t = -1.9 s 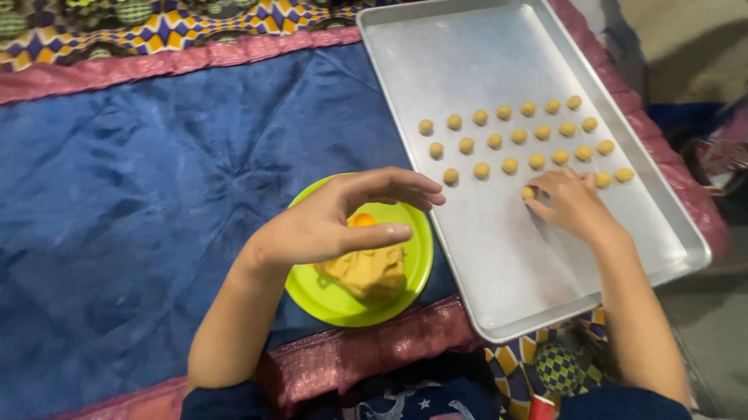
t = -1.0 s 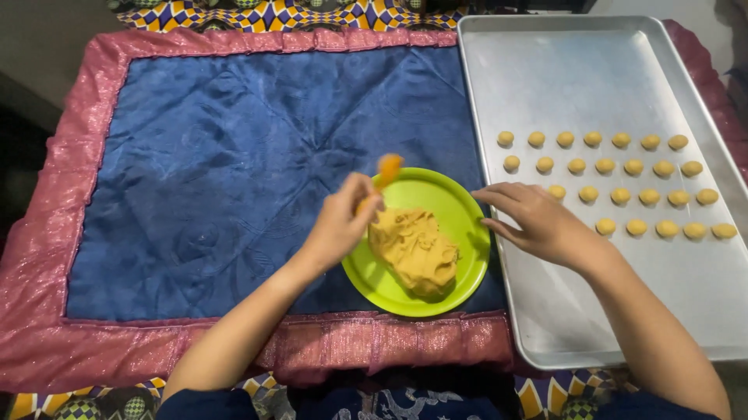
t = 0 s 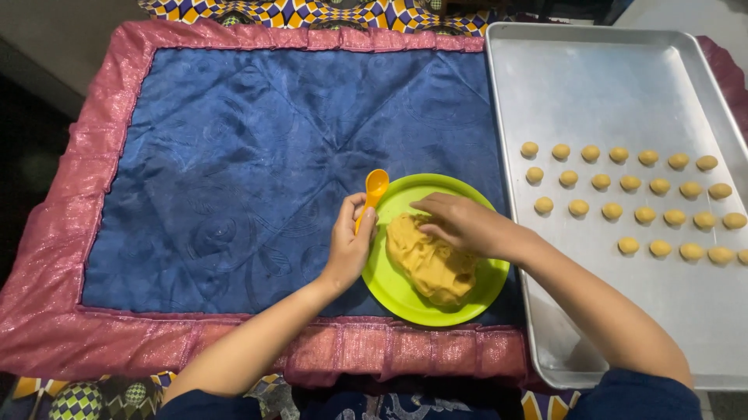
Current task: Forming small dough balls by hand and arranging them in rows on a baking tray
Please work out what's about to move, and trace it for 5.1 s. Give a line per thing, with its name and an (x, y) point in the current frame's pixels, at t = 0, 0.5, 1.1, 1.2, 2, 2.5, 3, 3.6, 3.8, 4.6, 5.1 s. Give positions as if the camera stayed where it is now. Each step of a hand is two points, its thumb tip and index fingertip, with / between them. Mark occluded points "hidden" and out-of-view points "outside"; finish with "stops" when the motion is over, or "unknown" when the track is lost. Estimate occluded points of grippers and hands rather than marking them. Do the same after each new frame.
orange plastic measuring spoon: (372, 197) (362, 193) (358, 191) (358, 191) (357, 189) (359, 189) stops
small piece of yellow dough: hidden hidden hidden hidden (411, 206) (424, 219) (423, 214) (420, 205) (418, 202) (447, 199) (452, 189)
left hand: (368, 208)/(375, 199) (359, 206)/(369, 194) (354, 204)/(365, 192) (354, 204)/(364, 192) (352, 203)/(362, 191) (354, 203)/(364, 191) stops
right hand: (423, 228)/(413, 210) (407, 265)/(384, 235) (391, 243)/(391, 235) (389, 241)/(390, 233) (406, 208)/(399, 190) (435, 216)/(415, 206) (430, 221)/(417, 207) (421, 225)/(412, 214) (419, 211)/(413, 197) (449, 201)/(434, 196) (464, 188)/(437, 173)

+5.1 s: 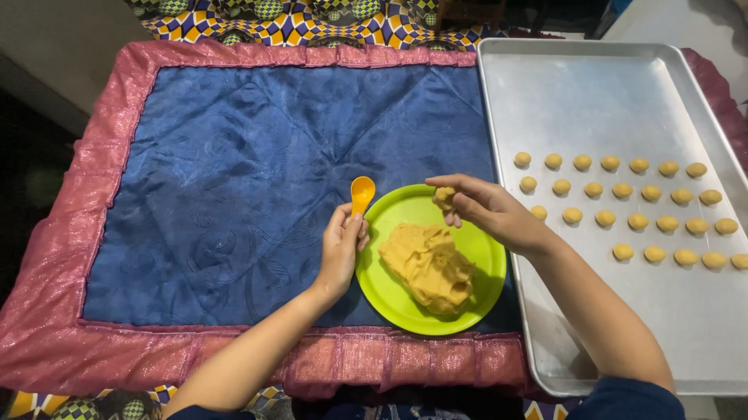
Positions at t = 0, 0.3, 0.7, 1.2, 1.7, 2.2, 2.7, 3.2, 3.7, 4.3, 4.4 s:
orange plastic measuring spoon: (360, 201) (361, 202) (362, 201) (363, 202) (363, 202) (362, 201) (363, 202) (364, 202) (365, 203) (401, 243) (403, 242)
small piece of yellow dough: (444, 197) (453, 202) (445, 219) (444, 219) (443, 219) (443, 219) (453, 204) (460, 198) (454, 199) hidden hidden
left hand: (356, 215)/(366, 204) (357, 215)/(367, 204) (358, 216)/(369, 205) (358, 216)/(369, 205) (358, 215)/(369, 205) (357, 217)/(368, 206) (357, 216)/(368, 204) (359, 217)/(369, 206) (360, 217)/(371, 206) (398, 250)/(410, 247) (399, 252)/(410, 248)
right hand: (456, 196)/(430, 183) (446, 208)/(431, 195) (450, 233)/(419, 201) (456, 248)/(430, 235) (454, 280)/(432, 236) (447, 218)/(431, 209) (451, 212)/(436, 203) (451, 217)/(440, 173) (452, 212)/(436, 172) (424, 242)/(412, 226) (423, 238)/(414, 232)

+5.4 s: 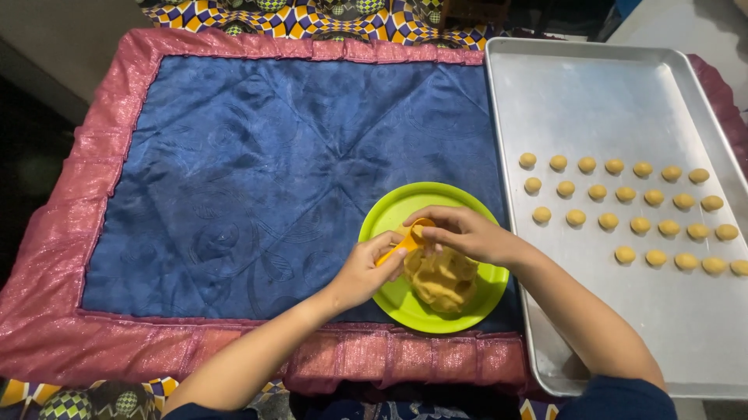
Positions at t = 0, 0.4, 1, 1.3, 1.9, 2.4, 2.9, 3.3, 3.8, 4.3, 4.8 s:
orange plastic measuring spoon: (407, 243) (408, 245) (407, 245) (408, 248) (408, 249) (412, 249) (408, 251) (397, 231) (401, 246) (402, 251) (391, 223)
small piece of yellow dough: (421, 232) (423, 230) (426, 229) (426, 233) (428, 233) (430, 239) (425, 241) (411, 217) (420, 232) (435, 218) (451, 202)
left hand: (403, 250)/(415, 247) (405, 254)/(417, 251) (405, 253)/(417, 251) (407, 257)/(417, 252) (406, 256)/(418, 254) (408, 259)/(420, 256) (407, 258)/(419, 256) (393, 240)/(405, 239) (404, 251)/(414, 250) (405, 256)/(415, 250) (386, 231)/(398, 228)
right hand: (425, 229)/(403, 224) (420, 235)/(405, 224) (420, 241)/(407, 226) (420, 234)/(409, 232) (422, 243)/(408, 232) (433, 226)/(413, 226) (424, 225)/(415, 223) (450, 225)/(429, 221) (418, 242)/(410, 214) (420, 228)/(411, 218) (455, 205)/(436, 196)

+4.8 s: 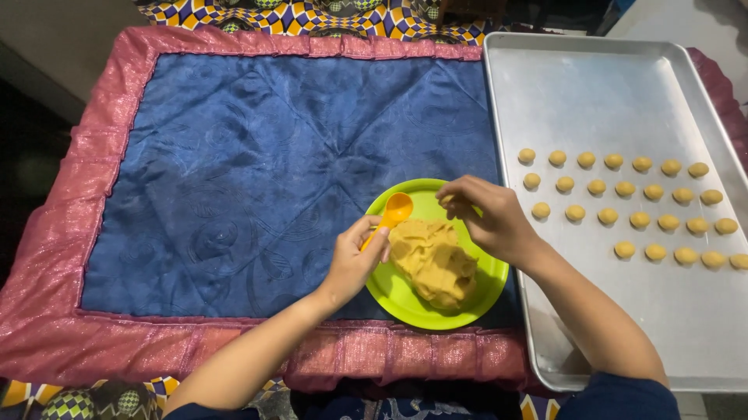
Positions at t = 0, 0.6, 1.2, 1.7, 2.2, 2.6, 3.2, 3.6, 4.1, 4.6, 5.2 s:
small piece of yellow dough: (448, 199) (451, 198) hidden hidden (456, 194) (459, 195) (469, 189) (462, 196) (454, 191) (463, 197) (463, 201)
right hand: (452, 202)/(433, 193) (452, 212)/(437, 172) (450, 218)/(433, 196) (466, 198)/(443, 187) (464, 196)/(440, 162) (467, 194)/(448, 185) (474, 189)/(460, 188) (472, 195)/(460, 191) (469, 199)/(453, 188) (464, 190)/(458, 192) (447, 217)/(455, 193)

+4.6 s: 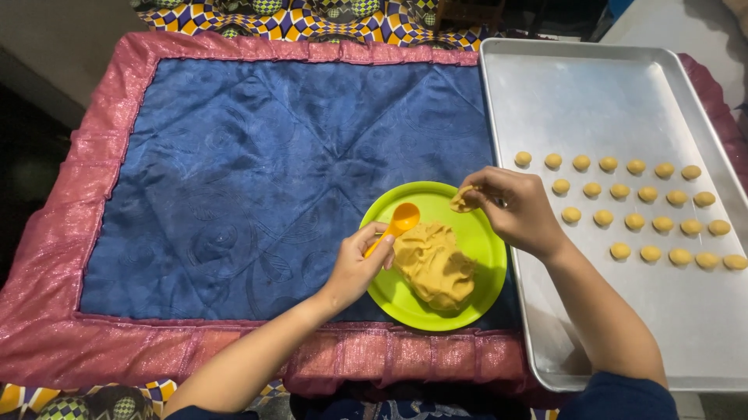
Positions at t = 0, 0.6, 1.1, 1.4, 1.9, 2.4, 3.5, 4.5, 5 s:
orange plastic measuring spoon: (394, 229) (393, 229) (393, 229) (393, 228) (395, 228) (394, 229) (395, 229) (410, 237) (457, 273)
small piece of yellow dough: (462, 199) (462, 204) (461, 209) (459, 202) (457, 199) (453, 187) (478, 191) (477, 193) (482, 196)
left hand: (390, 237)/(401, 236) (389, 236)/(401, 235) (389, 237)/(400, 235) (389, 237)/(401, 236) (389, 237)/(401, 235) (391, 237)/(401, 236) (390, 238)/(402, 236) (406, 244)/(410, 231) (454, 149)/(468, 102)
right hand: (463, 192)/(458, 194) (447, 219)/(454, 195) (465, 202)/(454, 199) (453, 220)/(447, 193) (468, 199)/(454, 194) (464, 193)/(449, 179) (465, 201)/(476, 181) (473, 204)/(461, 178) (479, 199)/(481, 182)

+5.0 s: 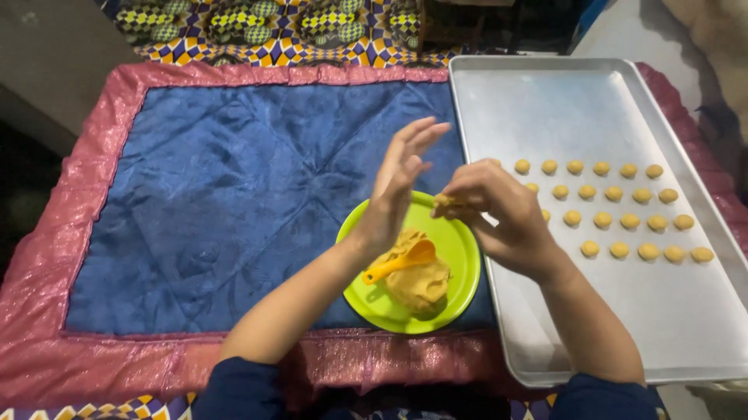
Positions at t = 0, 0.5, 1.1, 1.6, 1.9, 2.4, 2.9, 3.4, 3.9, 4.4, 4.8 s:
small piece of yellow dough: (445, 203) hidden hidden hidden (424, 201) hidden hidden hidden hidden hidden hidden
left hand: (413, 160)/(430, 118) (444, 149)/(466, 138) (451, 196)/(477, 164) (446, 173)/(475, 165) (409, 145)/(447, 145) (507, 262)/(535, 220) (482, 213)/(544, 219) (466, 216)/(516, 207) (521, 194)/(566, 189) (514, 239)/(572, 205) (457, 238)/(471, 178)
right hand: (443, 207)/(443, 190) (435, 208)/(433, 201) (426, 278)/(423, 180) (435, 250)/(442, 172) (423, 251)/(429, 190) (442, 292)/(436, 207) (435, 342)/(402, 280) (435, 332)/(398, 264) (427, 338)/(397, 263) (430, 329)/(402, 243) (427, 330)/(391, 251)

